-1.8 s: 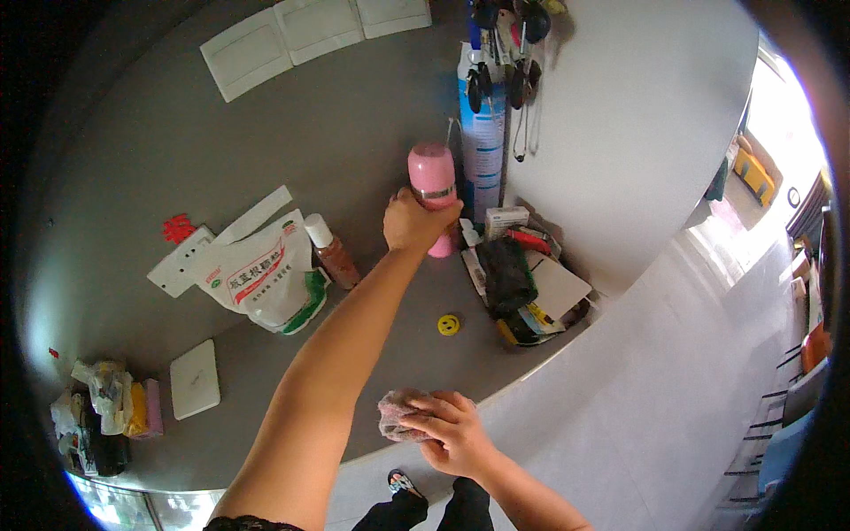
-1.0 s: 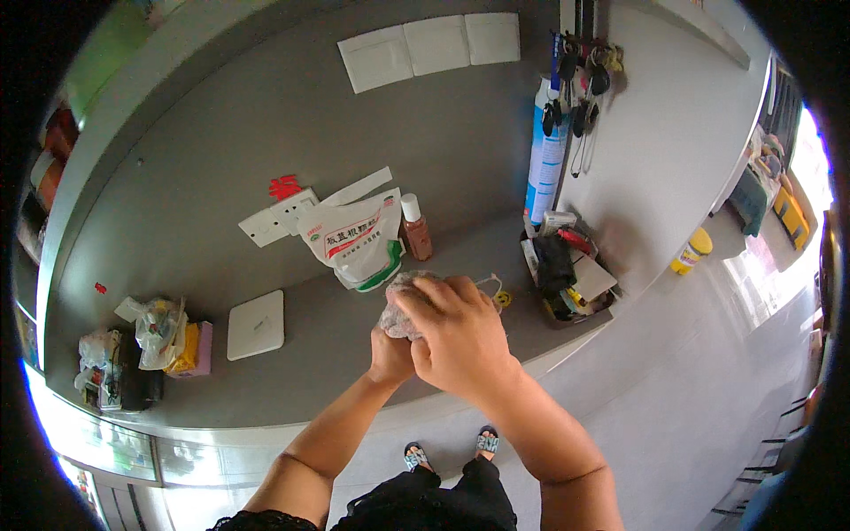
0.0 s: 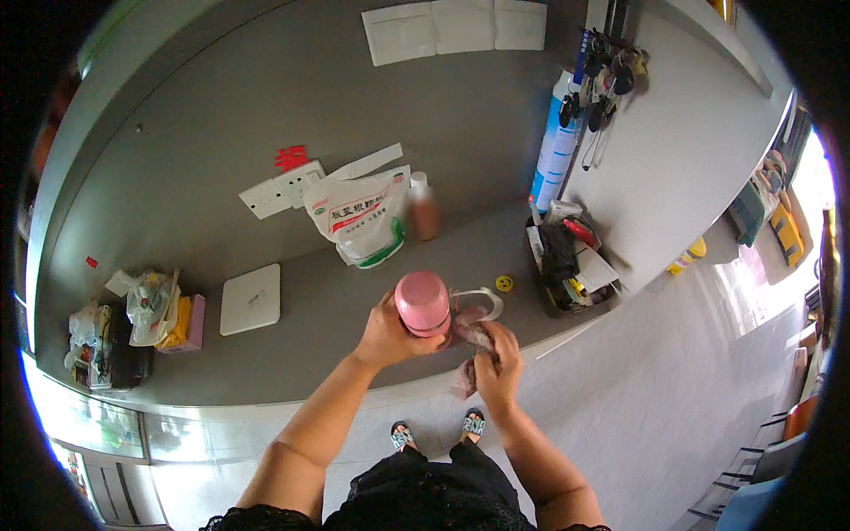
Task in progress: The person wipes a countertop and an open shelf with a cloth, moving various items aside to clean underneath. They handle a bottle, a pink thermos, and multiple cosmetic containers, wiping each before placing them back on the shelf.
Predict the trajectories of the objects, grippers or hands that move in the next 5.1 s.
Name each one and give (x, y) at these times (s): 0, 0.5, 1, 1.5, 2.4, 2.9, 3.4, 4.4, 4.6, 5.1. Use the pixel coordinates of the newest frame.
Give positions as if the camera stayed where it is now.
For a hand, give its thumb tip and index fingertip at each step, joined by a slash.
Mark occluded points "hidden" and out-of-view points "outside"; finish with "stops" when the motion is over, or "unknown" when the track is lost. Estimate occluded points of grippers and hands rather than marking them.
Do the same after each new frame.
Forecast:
pink thermos: (424, 307) (415, 314) (401, 311) (387, 322) (394, 321) (394, 320) (367, 318) (485, 194) (488, 183) (497, 175)
pinkish-gray cloth: (469, 341) (449, 349) (439, 351) (457, 356) (487, 204) (460, 228) (426, 329) (485, 285) (482, 262) (481, 252)
left hand: (438, 337)/(421, 288) (435, 343)/(396, 294) (431, 344)/(398, 294) (406, 352)/(377, 301) (408, 360)/(388, 307) (408, 360)/(389, 307) (385, 352)/(358, 301) (502, 216)/(469, 201) (507, 205)/(469, 190) (504, 199)/(479, 188)
right hand: (479, 351)/(481, 320) (456, 339)/(445, 305) (440, 334)/(429, 306) (442, 320)/(430, 304) (477, 215)/(484, 211) (461, 246)/(455, 235) (446, 336)/(430, 316) (497, 279)/(498, 240) (497, 246)/(498, 210) (496, 237)/(504, 197)

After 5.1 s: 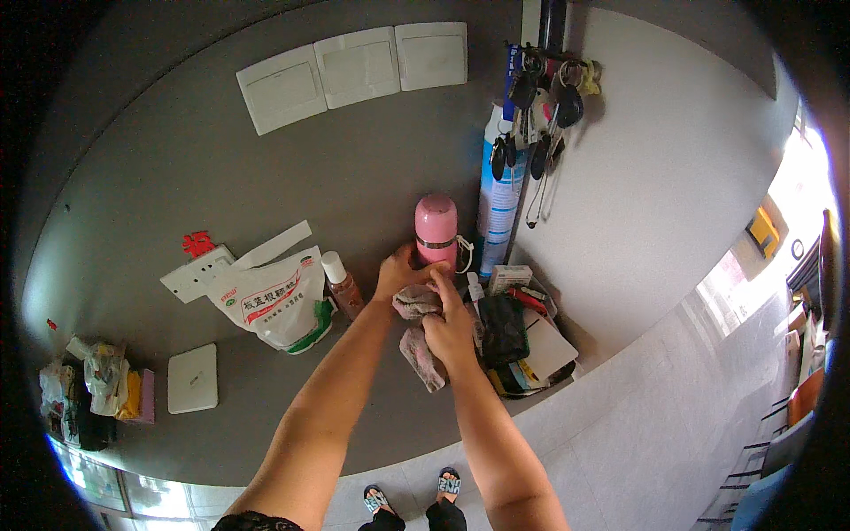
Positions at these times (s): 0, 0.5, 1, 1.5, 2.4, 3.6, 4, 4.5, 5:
pinkish-gray cloth: (420, 332) (420, 323) (379, 439) (383, 461) (237, 472) (127, 503) hidden hidden hidden
left hand: (447, 267)/(420, 254) (415, 263)/(409, 250) (344, 400)/(345, 396) (265, 454)/(271, 452) (239, 510)/(239, 504) (124, 493)/(149, 495) unknown
right hand: (437, 314)/(443, 266) (436, 314)/(446, 265) (404, 445)/(379, 421) (405, 463)/(384, 437) (247, 469)/(226, 450) (140, 517)/(119, 487) unknown

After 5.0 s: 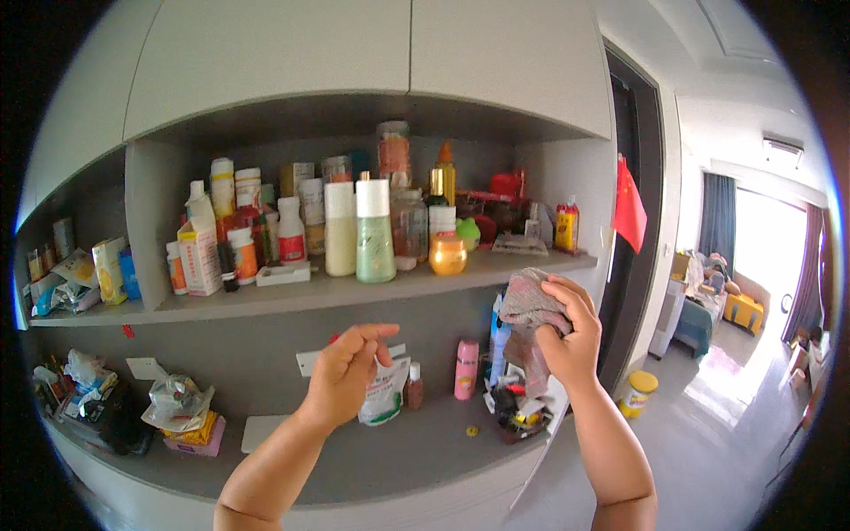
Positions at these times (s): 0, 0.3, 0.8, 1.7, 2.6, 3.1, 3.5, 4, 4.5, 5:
pinkish-gray cloth: (533, 316) (548, 272) (512, 272) (498, 283) (570, 259) (591, 239) (592, 243) (545, 263) (555, 275) (520, 257)
orange cream jar: (448, 255) (448, 255) (449, 253) (444, 254) (463, 249) (480, 249) stops
white zip pouch with yellow stripe: (519, 244) (519, 244) (519, 244) (519, 244) (519, 244) (543, 242) (522, 206) (506, 227) (482, 252) (449, 219)
left hand: (370, 344)/(392, 333) (448, 331)/(471, 309) (469, 269)/(424, 245) (462, 264)/(419, 262) (477, 263)/(435, 246) (521, 254)/(519, 250) (505, 210)/(497, 209) (470, 232)/(466, 237) (428, 244)/(427, 257) (407, 234)/(411, 252)
right hand: (549, 324)/(547, 288) (565, 286)/(563, 255) (531, 271)/(514, 247) (481, 269)/(459, 259) (580, 241)/(560, 233) (609, 226)/(595, 203) (605, 225)/(592, 204) (550, 261)/(533, 250) (526, 255)/(508, 246) (509, 233)/(505, 227)

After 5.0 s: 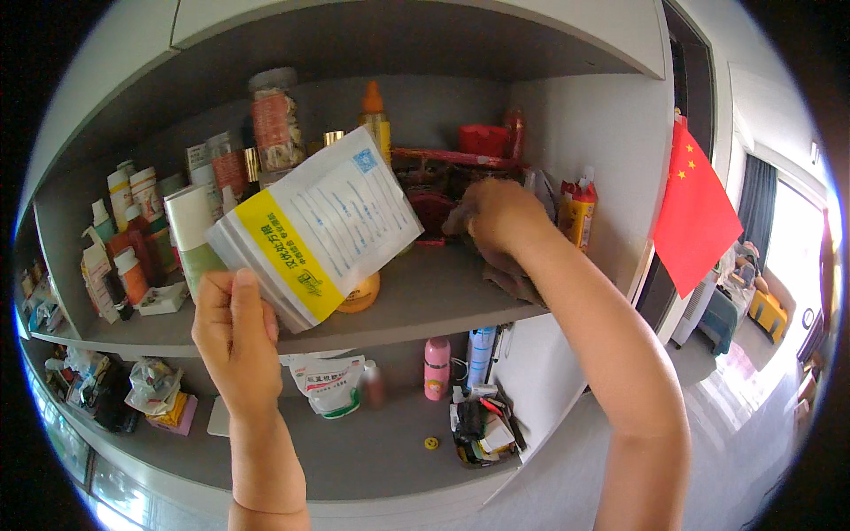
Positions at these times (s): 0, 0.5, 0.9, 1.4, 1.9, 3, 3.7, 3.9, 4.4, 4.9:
pinkish-gray cloth: (494, 259) (456, 273) (454, 298) (473, 310) (437, 304) (429, 360) (385, 486) (396, 487) (520, 351) (589, 366)
orange cream jar: (359, 295) (359, 295) (359, 295) (359, 295) (359, 295) (383, 388) (360, 471) (368, 476) (335, 369) (476, 226)
white zip pouch with yellow stripe: (319, 228) (332, 240) (324, 238) (304, 428) (341, 411) (340, 499) outside outside (322, 506) (427, 338)
left hand: (239, 269)/(251, 292) (261, 275)/(266, 291) (253, 267)/(261, 283) (248, 370)/(247, 371) (315, 379)/(318, 361) (403, 417)/(349, 361) (390, 491)/(356, 447) (386, 499)/(359, 455) (359, 418)/(341, 369) (501, 252)/(451, 242)
right hand: (478, 221)/(475, 209) (476, 275)/(452, 254) (466, 301)/(435, 286) (494, 300)/(457, 287) (464, 294)/(428, 283) (462, 359)/(414, 317) (416, 496)/(375, 496) (432, 503)/(386, 509) (539, 311)/(509, 281) (620, 345)/(604, 312)

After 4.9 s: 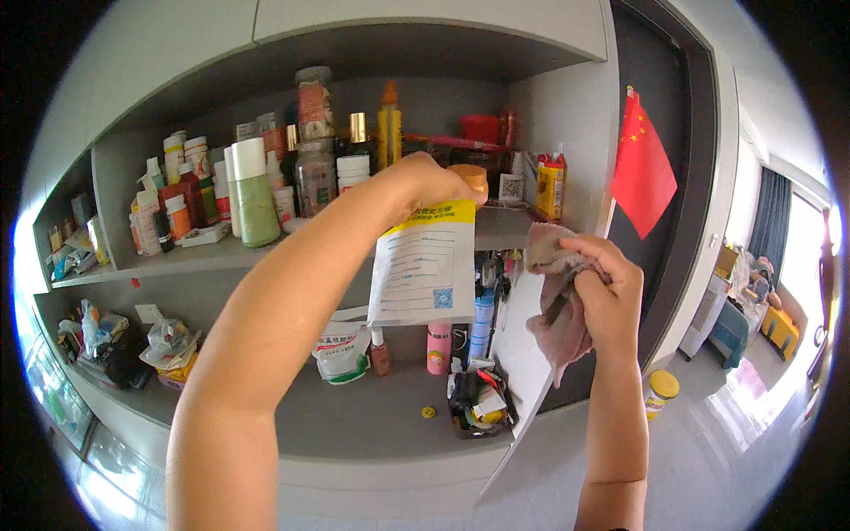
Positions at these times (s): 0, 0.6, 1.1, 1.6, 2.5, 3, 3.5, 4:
pinkish-gray cloth: (558, 292) (570, 294) (558, 234) (549, 253) (546, 436) (535, 443) (497, 365) (447, 241)
orange cream jar: (467, 185) (469, 194) (469, 202) stops
white zip pouch with yellow stripe: (424, 263) (447, 255) (445, 159) (474, 136) (463, 391) (490, 381) (473, 380) (473, 380)
left hand: (484, 201)/(450, 198) (487, 185)/(436, 198) (413, 125)/(409, 151) (460, 115)/(448, 122) (450, 402)/(446, 410) (496, 396)/(498, 397) (453, 348)/(453, 347) (370, 215)/(354, 204)
right hand: (585, 275)/(566, 244) (594, 271)/(578, 239) (592, 198)/(583, 163) (582, 226)/(574, 193) (570, 425)/(573, 406) (557, 433)/(558, 415) (528, 362)/(521, 334) (444, 211)/(432, 192)

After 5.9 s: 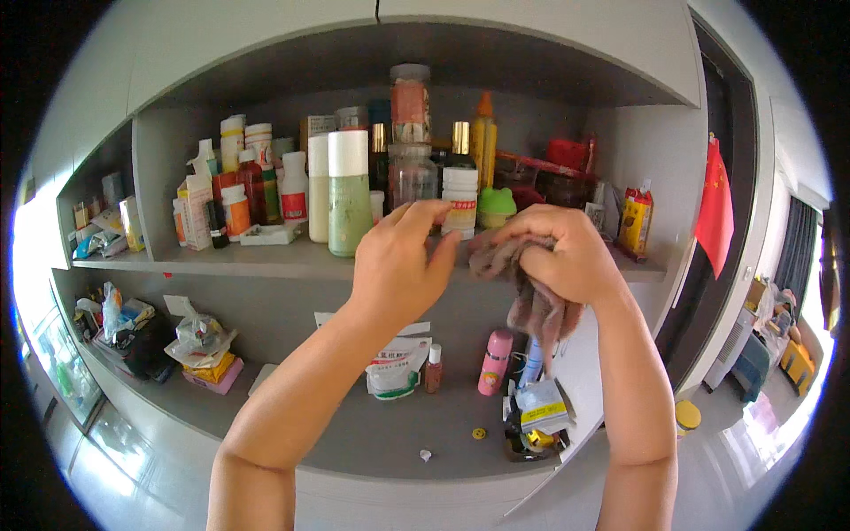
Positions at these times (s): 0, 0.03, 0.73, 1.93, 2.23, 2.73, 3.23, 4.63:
pinkish-gray cloth: (529, 281) (532, 286) (537, 287) (472, 472) (496, 487) (475, 497) (485, 501) (579, 399)
white pill bottle with orange label: (460, 202) (460, 202) (487, 216) (440, 467) (426, 458) (427, 468) (429, 470) (503, 216)
left hand: (450, 236)/(443, 210) (461, 226)/(446, 203) (512, 240)/(467, 194) (457, 482)/(450, 445) (442, 475)/(428, 442) (443, 485)/(435, 447) (437, 494)/(439, 463) (530, 209)/(511, 196)
right hand: (521, 257)/(499, 244) (524, 248)/(505, 234) (556, 245)/(539, 222) (472, 484)/(483, 479) (479, 485)/(481, 470) (469, 497)/(449, 481) (488, 498)/(464, 483) (587, 387)/(593, 357)

